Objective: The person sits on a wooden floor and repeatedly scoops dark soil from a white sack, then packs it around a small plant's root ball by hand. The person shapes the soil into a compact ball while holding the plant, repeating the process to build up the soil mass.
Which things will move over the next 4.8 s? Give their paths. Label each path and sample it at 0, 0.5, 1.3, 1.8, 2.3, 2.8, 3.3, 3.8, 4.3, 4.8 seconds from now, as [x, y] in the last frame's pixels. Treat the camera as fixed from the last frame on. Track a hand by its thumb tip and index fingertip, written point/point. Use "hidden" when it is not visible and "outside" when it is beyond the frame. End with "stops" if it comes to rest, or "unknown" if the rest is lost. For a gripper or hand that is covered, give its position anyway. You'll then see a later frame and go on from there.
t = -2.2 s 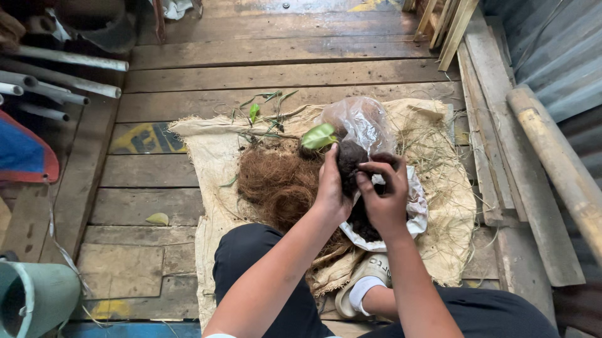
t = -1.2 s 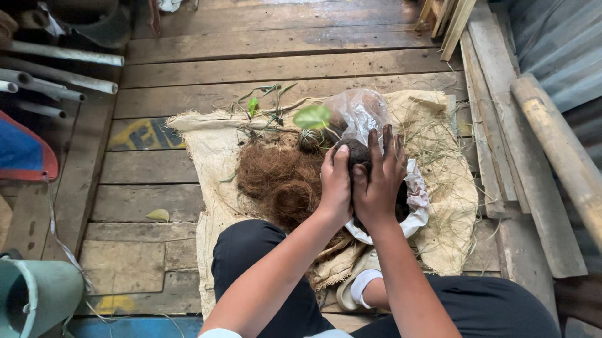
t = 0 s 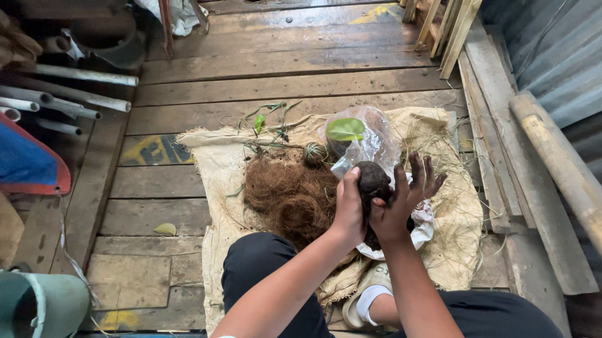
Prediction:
dark soil ball with a green-leafed seedling: [373, 182] [343, 175] [361, 180] [366, 184] [386, 178] [366, 188] [365, 194] [357, 187] [366, 200] [371, 190]
left hand: [354, 169]/[371, 172] [321, 160]/[347, 159] [353, 170]/[362, 167] [311, 170]/[328, 150] [338, 160]/[354, 145] [338, 165]/[368, 150] [332, 175]/[367, 177] [332, 155]/[355, 167] [342, 170]/[369, 180] [329, 165]/[367, 167]
right hand: [377, 198]/[399, 163] [445, 165]/[438, 155] [375, 175]/[372, 150] [383, 180]/[370, 168] [432, 167]/[390, 156] [421, 176]/[377, 166] [426, 196]/[402, 158] [440, 177]/[409, 150] [423, 177]/[395, 140] [446, 193]/[422, 158]

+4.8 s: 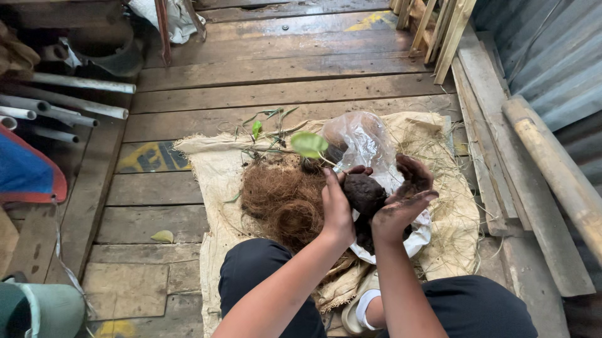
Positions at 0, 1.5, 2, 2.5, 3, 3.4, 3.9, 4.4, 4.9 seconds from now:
dark soil ball with a green-leafed seedling: [364, 193] [361, 197] [370, 192] [366, 201] [371, 203] [377, 200] [367, 196] [368, 196] [351, 185]
left hand: [324, 168]/[360, 171] [316, 168]/[356, 176] [356, 172]/[363, 167] [360, 178]/[365, 181] [364, 179]/[381, 183] [372, 183]/[379, 174] [350, 169]/[371, 176] [355, 174]/[366, 183] [328, 159]/[350, 163]
right hand: [436, 195]/[414, 161] [429, 195]/[396, 154] [410, 216]/[403, 162] [407, 205]/[392, 156] [416, 193]/[402, 149] [413, 214]/[416, 156] [399, 223]/[404, 171] [376, 212]/[387, 161] [532, 172]/[593, 173]

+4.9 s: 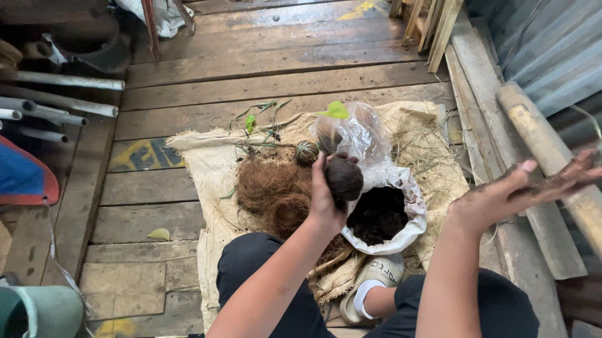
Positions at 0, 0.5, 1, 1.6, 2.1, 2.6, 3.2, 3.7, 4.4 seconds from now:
dark soil ball with a green-leafed seedling: [343, 178] [334, 175] [336, 177] [338, 177] [340, 179] [340, 179] [345, 179] [347, 186] [333, 185]
left hand: [319, 153]/[342, 156] [311, 152]/[334, 154] [311, 151]/[333, 153] [314, 152]/[336, 156] [317, 153]/[337, 156] [316, 153]/[337, 156] [316, 150]/[340, 157] [316, 165]/[344, 169] [275, 159]/[295, 134]
right hand: [527, 161]/[589, 161] [404, 145]/[418, 125] [393, 150]/[396, 130] [392, 150]/[403, 126] [386, 152]/[398, 129] [395, 149]/[410, 122] [386, 160]/[378, 135] [379, 176]/[359, 144] [336, 195]/[332, 157]

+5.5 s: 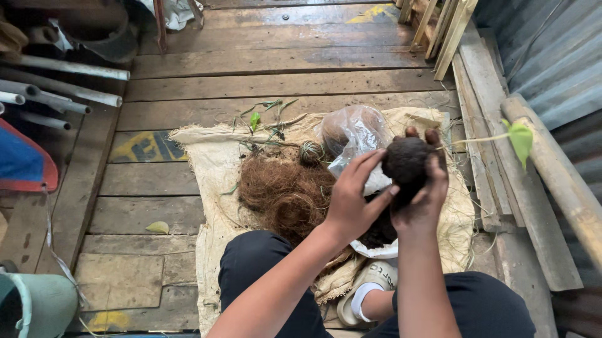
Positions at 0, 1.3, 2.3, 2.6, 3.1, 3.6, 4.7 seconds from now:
dark soil ball with a green-leafed seedling: [408, 164] [405, 173] [399, 170] [402, 170] [399, 172] [411, 179] [412, 177]
left hand: [398, 188]/[384, 149] [394, 199]/[377, 169] [388, 185]/[375, 165] [390, 191]/[380, 166] [388, 191]/[379, 168] [400, 205]/[395, 168] [391, 184]/[380, 156]
right hand: [439, 161]/[429, 137] [411, 166]/[408, 150] [442, 166]/[414, 148] [450, 163]/[418, 147] [440, 164]/[421, 149] [439, 161]/[425, 158] [414, 167]/[426, 152]

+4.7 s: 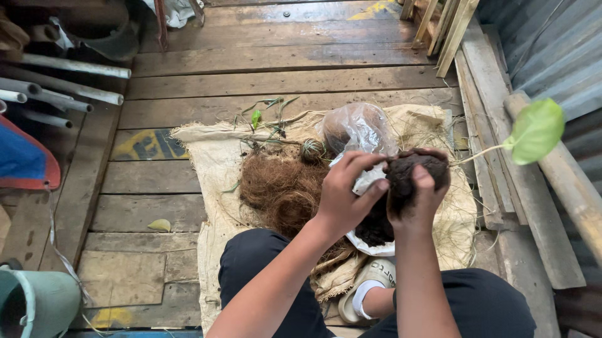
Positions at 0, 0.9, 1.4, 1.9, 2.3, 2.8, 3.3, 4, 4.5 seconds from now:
dark soil ball with a green-leafed seedling: [415, 176] [391, 167] [389, 182] [393, 180] [397, 185] [371, 184] [381, 188] [378, 184] [367, 187]
left hand: [393, 183]/[383, 155] [380, 181]/[369, 148] [375, 171]/[367, 167] [376, 189]/[372, 151] [392, 209]/[375, 166] [363, 162]/[378, 143] [389, 176]/[389, 171] [379, 161]/[381, 157] [359, 154]/[377, 161]
right hand: [417, 166]/[428, 150] [416, 173]/[414, 148] [414, 186]/[405, 168] [405, 170]/[413, 168] [404, 166]/[409, 167] [374, 167]/[383, 145] [428, 192]/[429, 160] [439, 203]/[434, 169] [410, 205]/[407, 162]

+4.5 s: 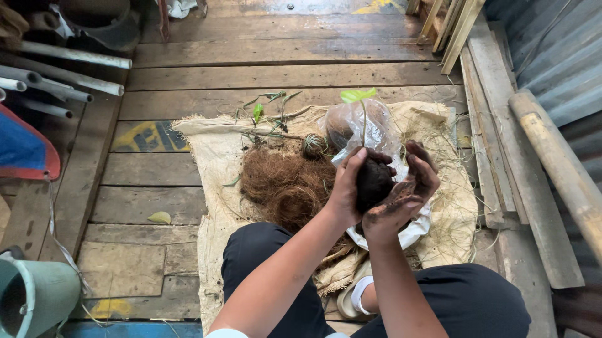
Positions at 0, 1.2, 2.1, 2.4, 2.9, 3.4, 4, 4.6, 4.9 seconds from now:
dark soil ball with a green-leafed seedling: [373, 182] [374, 188] [361, 180] [358, 180] [374, 171] [345, 165] stops
left hand: [365, 149]/[382, 156] [364, 159]/[374, 166] [329, 149]/[357, 153] [308, 154]/[350, 157] [364, 159]/[369, 151] [332, 142]/[342, 143] [334, 139]/[348, 146] [330, 141]/[349, 145] [328, 141]/[346, 144]
right hand: [417, 201]/[414, 158] [411, 196]/[406, 154] [407, 173]/[394, 143] [396, 180]/[381, 145] [433, 155]/[400, 133] [407, 173]/[389, 175] [362, 215]/[375, 201] [355, 226]/[365, 207] [355, 231]/[367, 207]

